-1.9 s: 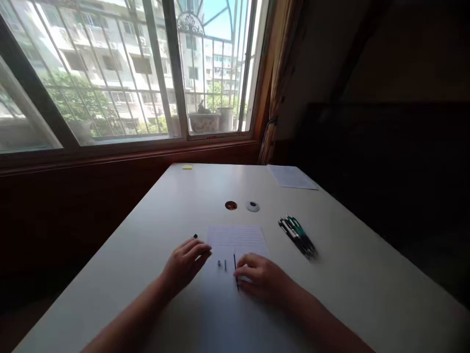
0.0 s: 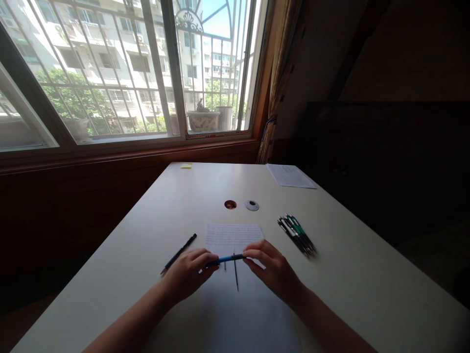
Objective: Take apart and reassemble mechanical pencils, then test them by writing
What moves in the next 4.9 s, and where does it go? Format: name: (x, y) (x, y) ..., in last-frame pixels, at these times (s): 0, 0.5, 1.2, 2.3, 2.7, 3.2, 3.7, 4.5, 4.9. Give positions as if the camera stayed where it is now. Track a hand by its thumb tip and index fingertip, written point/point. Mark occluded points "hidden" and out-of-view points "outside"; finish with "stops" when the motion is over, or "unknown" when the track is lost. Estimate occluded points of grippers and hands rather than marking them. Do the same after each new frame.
blue pen barrel: (223, 260) (226, 264) (246, 246) (246, 240) (227, 252) (227, 257) stops
left hand: (215, 268)/(219, 261) (219, 272)/(222, 263) (205, 253)/(210, 240) (205, 253)/(211, 244) (211, 261)/(212, 240) (211, 264)/(219, 252) stops
right hand: (248, 261)/(243, 258) (242, 266)/(235, 264) (243, 262)/(241, 258) (245, 259)/(245, 253) (246, 260)/(240, 253) (246, 262)/(241, 252) (250, 258)/(248, 253) stops

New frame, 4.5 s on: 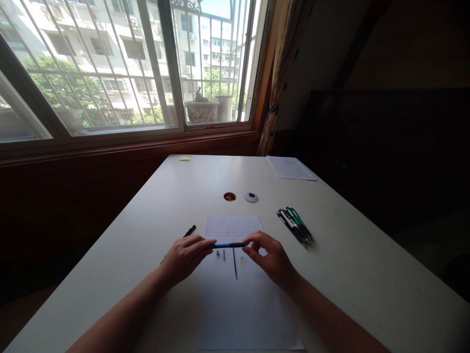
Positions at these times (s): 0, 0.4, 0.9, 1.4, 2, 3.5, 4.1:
blue pen barrel: (222, 245) (222, 246) (221, 243) (218, 234) (216, 232) (220, 237) (221, 240)
black pen grip sleeve: (236, 245) (237, 245) (242, 240) (251, 243) (253, 254) stops
left hand: (209, 252)/(217, 241) (209, 252)/(217, 242) (208, 250)/(216, 240) (204, 242)/(210, 233) (203, 240)/(209, 232) (206, 244)/(212, 235) (207, 246)/(213, 237)
right hand: (247, 249)/(246, 246) (247, 249)/(245, 246) (252, 244)/(251, 242) (260, 243)/(259, 243) (259, 256)/(256, 253) (267, 246)/(253, 241) (268, 246)/(253, 242)

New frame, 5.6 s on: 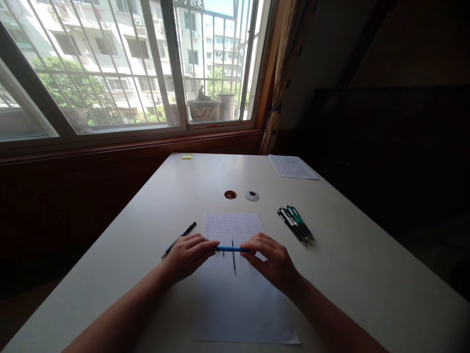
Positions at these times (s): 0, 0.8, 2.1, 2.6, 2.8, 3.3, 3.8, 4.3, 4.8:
blue pen barrel: (227, 249) (273, 223) (260, 259) stops
left hand: (212, 254)/(220, 244) (205, 239)/(213, 231) (210, 246)/(217, 241) stops
right hand: (246, 255)/(241, 250) (283, 232)/(281, 226) (274, 268)/(263, 262) stops

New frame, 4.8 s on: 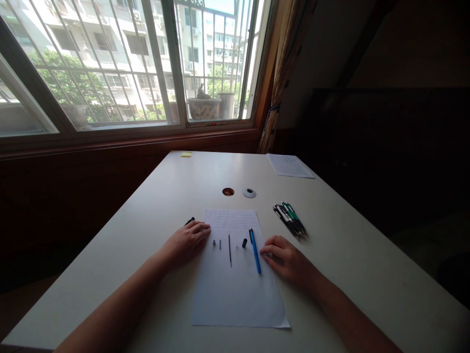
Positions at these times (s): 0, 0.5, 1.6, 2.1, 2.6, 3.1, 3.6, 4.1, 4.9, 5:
blue pen barrel: (255, 251) (255, 251) (255, 251) (256, 251) (261, 257) (265, 256) (277, 250) (274, 242) (229, 238) (229, 237)
right hand: (268, 257)/(260, 254) (268, 257)/(260, 254) (265, 260)/(255, 249) (265, 261)/(255, 253) (265, 261)/(259, 257) (267, 255)/(263, 256) (273, 252)/(269, 251) (269, 243)/(263, 239) (238, 241)/(233, 235) (240, 239)/(235, 232)

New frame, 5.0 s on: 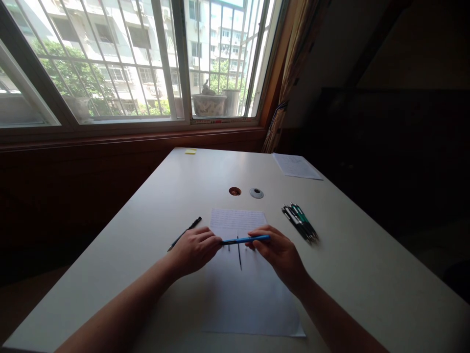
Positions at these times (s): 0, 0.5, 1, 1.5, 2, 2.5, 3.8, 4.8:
blue pen barrel: (243, 240) (240, 236) (238, 239) (234, 241) (228, 232) (227, 230) (228, 233) (231, 237)
black pen grip sleeve: (255, 246) (255, 246) (255, 246) (255, 246) (255, 246) (255, 246) (257, 233) (257, 233)
left hand: (219, 247)/(223, 245) (218, 246)/(221, 246) (217, 245)/(220, 244) (220, 247)/(224, 242) (216, 240)/(218, 234) (216, 239)/(218, 233) (216, 241)/(218, 236) (216, 243)/(220, 238)
right hand: (256, 244)/(250, 236) (267, 234)/(257, 228) (266, 236)/(260, 235) (259, 240)/(252, 240) (259, 238)/(256, 235) (256, 242)/(253, 240) (268, 229)/(264, 224) (270, 229)/(265, 222)

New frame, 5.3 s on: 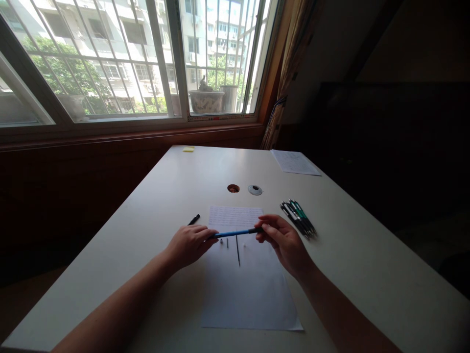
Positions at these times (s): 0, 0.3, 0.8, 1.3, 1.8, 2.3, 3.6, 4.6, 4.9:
black pen grip sleeve: (253, 230) (253, 232) (252, 233) (248, 235) (244, 242) (245, 240) (242, 229) stops
small clear plastic pen ring: (245, 245) (245, 245) (245, 245) (245, 245) hidden hidden hidden (249, 229) (249, 229)
right hand: (266, 225)/(261, 220) (264, 227)/(258, 223) (263, 228)/(257, 226) (258, 231)/(252, 230) (244, 247)/(241, 243) (246, 245)/(243, 240) (248, 247)/(241, 239) (251, 235)/(247, 226) (251, 236)/(247, 226)

